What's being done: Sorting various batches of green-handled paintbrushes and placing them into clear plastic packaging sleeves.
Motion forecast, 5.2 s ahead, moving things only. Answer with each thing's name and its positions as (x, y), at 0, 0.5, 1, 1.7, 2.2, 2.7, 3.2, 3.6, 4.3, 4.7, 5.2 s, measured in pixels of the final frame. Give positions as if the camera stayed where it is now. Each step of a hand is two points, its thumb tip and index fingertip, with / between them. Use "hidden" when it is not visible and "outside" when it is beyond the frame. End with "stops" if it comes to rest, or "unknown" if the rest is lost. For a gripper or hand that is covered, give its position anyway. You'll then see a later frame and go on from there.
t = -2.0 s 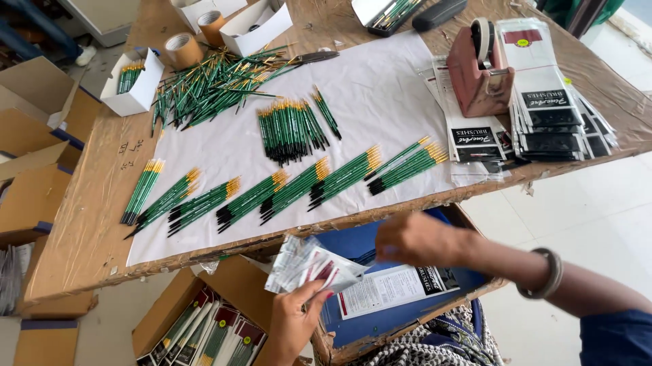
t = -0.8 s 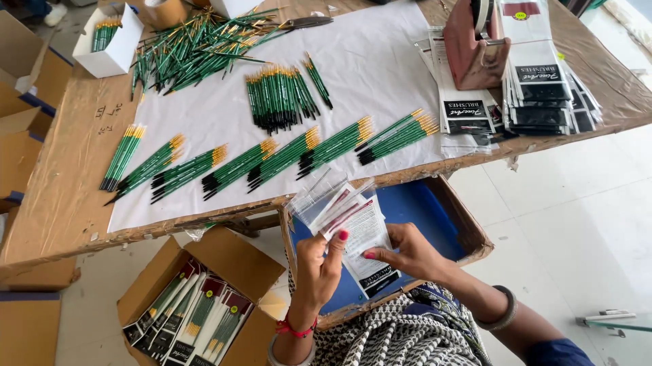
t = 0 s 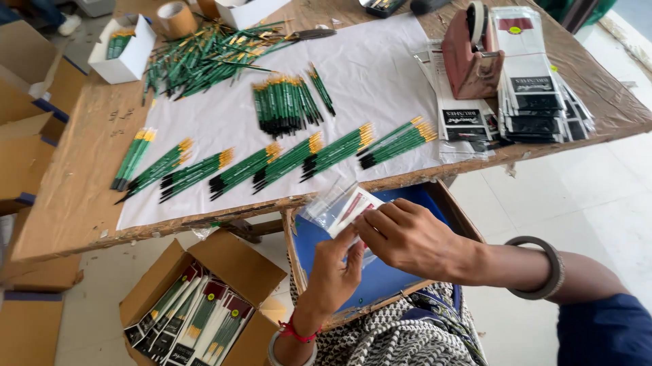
clear printed sleeve filled with brushes: (365, 249) (383, 250) (376, 245) (380, 245) (374, 253) (381, 234) (403, 231) stops
small bunch of clear printed sleeves: (339, 210) (346, 220) (332, 206) (323, 212) (329, 218) (288, 196) (345, 221) (326, 245) (321, 242) (338, 213) (321, 203)
bunch of green paintbrushes: (395, 143) (395, 143) (395, 143) (395, 143) (395, 143) (395, 143) (395, 143) (395, 143) (383, 138) (442, 136) (349, 188)
left hand: (364, 240)/(368, 215) (365, 242)/(370, 220) (351, 232)/(358, 212) (343, 240)/(346, 229) (344, 240)/(343, 233) (309, 218)/(296, 199) (363, 246)/(354, 216) (342, 272)/(342, 263) (342, 265)/(340, 261) (354, 245)/(349, 219) (348, 228)/(340, 221)
right hand: (375, 241)/(360, 219) (513, 162)/(515, 162) (399, 218)/(402, 207) (404, 219)/(409, 222) (385, 230)/(386, 221) (383, 274)/(369, 242) (362, 209)/(359, 216) (381, 167)/(373, 149) (393, 143)/(394, 136) (432, 125)/(431, 164) (329, 165)/(332, 173)

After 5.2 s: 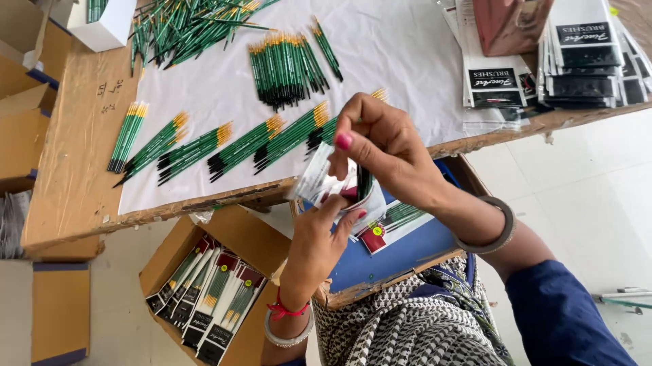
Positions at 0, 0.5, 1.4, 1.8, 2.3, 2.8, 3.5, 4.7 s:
small bunch of clear printed sleeves: (331, 183) (360, 187) (356, 185) (375, 198) (362, 193) (362, 206) (332, 221) (353, 229)
clear printed brush sleeve: hidden (389, 229) (395, 246) (408, 275) (399, 260) (416, 250) (392, 243) (467, 250)
left hand: (361, 211)/(352, 203) (378, 226)/(365, 221) (369, 210)/(379, 191) (401, 223)/(405, 199) (374, 220)/(380, 196) (371, 236)/(377, 227) (343, 224)/(342, 215) (370, 258)/(366, 253)
right hand: (338, 146)/(343, 153) (380, 246)/(376, 206) (431, 192)/(434, 178) (402, 214)/(394, 200) (494, 167)/(479, 142) (427, 221)/(426, 223) (405, 238)/(400, 232) (346, 139)/(336, 98)

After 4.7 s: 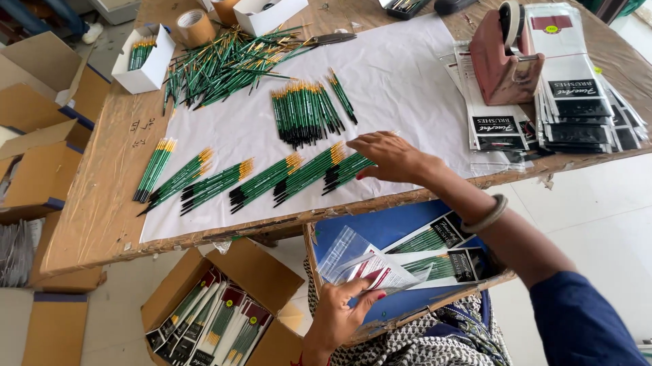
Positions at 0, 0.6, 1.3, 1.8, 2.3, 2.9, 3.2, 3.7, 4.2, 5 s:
small bunch of clear printed sleeves: (365, 264) (353, 265) (349, 207) (354, 208) (359, 227) (371, 234) (374, 236) (378, 249) (372, 231) (388, 245)
clear printed brush sleeve: hidden hidden hidden (394, 240) (418, 268) (409, 278) (410, 278) (419, 298) (408, 294) (419, 298)
bunch of green paintbrushes: (346, 171) (367, 150) (388, 192) hidden hidden hidden hidden hidden hidden hidden
left hand: (382, 294)/(378, 289) (369, 293)/(364, 285) (386, 242)/(378, 231) (379, 239)/(369, 234) (379, 263)/(374, 231) (409, 265)/(397, 232) (389, 249)/(392, 245) (407, 256)/(412, 243) (400, 250)/(404, 228) (416, 270)/(422, 249)
right hand: (357, 178)/(348, 141) (368, 165)/(380, 156) (356, 197)/(363, 199) (397, 270)/(392, 242) (423, 289)/(418, 283) (423, 280)/(409, 275) (447, 241)/(442, 228) (407, 261)/(400, 237) (411, 260)/(397, 235) (427, 250)/(422, 241)

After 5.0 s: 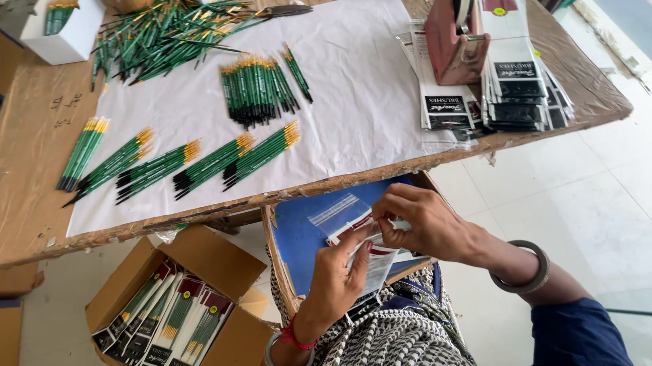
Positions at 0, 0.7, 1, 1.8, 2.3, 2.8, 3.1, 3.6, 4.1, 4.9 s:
small bunch of clear printed sleeves: (344, 220) (331, 216) (333, 223) (317, 227) (319, 226) (278, 225) (329, 246) (341, 256) (322, 239) (313, 221)
clear printed brush sleeve: (374, 269) (369, 273) (368, 264) (364, 267) (361, 267) (382, 233) (366, 235) stops
bunch of green paintbrushes: (261, 155) (261, 155) (261, 155) (261, 155) (261, 155) (261, 155) (261, 155) (261, 155) (243, 174) (312, 177)
left hand: (370, 243)/(377, 223) (354, 248)/(357, 226) (356, 251)/(363, 226) (335, 256)/(340, 245) (339, 257)/(337, 252) (300, 245)/(278, 214) (345, 271)/(340, 252) (334, 283)/(332, 277) (327, 275)/(325, 269) (330, 220)/(327, 210)
right hand: (383, 224)/(377, 215) (358, 247)/(357, 220) (373, 220)/(376, 214) (386, 232)/(390, 232) (382, 245)/(379, 241) (355, 285)/(347, 238) (344, 231)/(344, 242) (277, 167)/(275, 133) (266, 175)/(264, 168) (291, 198)/(319, 208)

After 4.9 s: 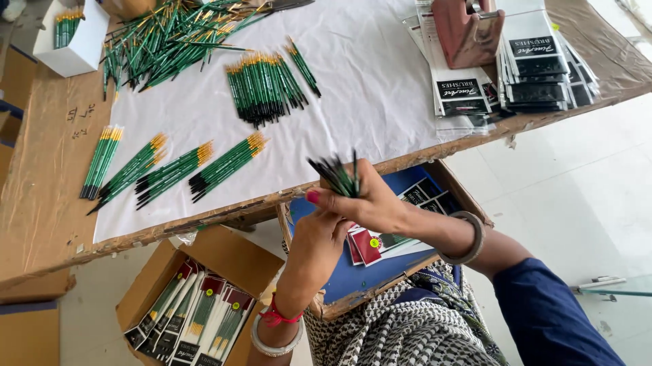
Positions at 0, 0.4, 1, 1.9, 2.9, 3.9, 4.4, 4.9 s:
small bunch of clear printed sleeves: (336, 219) (343, 206) (373, 227) (394, 255) (394, 240) (409, 266) (388, 238) (413, 201)
left hand: (354, 218)/(350, 207) (349, 216)/(347, 201) (378, 248)/(365, 221) (387, 226)/(389, 217) (394, 234)/(399, 208) (371, 263)/(376, 254) (371, 251)/(367, 245) (405, 169)/(417, 149)
right hand: (315, 197)/(343, 206) (357, 193)/(350, 133) (393, 261)/(392, 256) (394, 218)/(383, 203) (395, 218)/(404, 213) (448, 237)/(444, 243) (450, 227)/(444, 211) (466, 163)/(468, 140)

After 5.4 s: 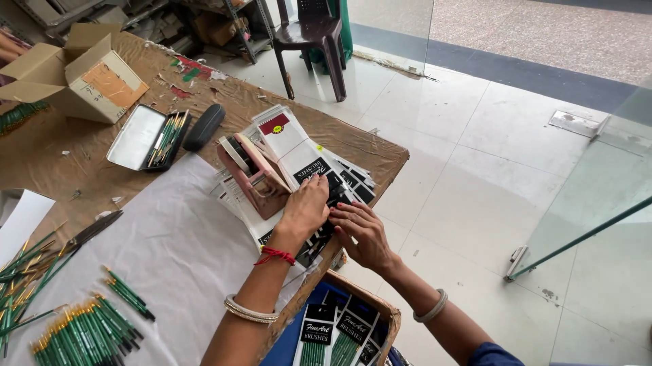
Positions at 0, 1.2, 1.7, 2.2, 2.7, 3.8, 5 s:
bunch of green paintbrushes: outside outside outside outside outside outside (189, 328)
stack of clear printed sleeves: (318, 178) (331, 204) (330, 291) outside outside outside outside
left hand: (327, 204)/(322, 173) (298, 233)/(314, 177) unknown
right hand: (337, 226)/(331, 219) (310, 235)/(307, 189) (332, 363)/(296, 274) outside outside outside (169, 331)/(186, 337)

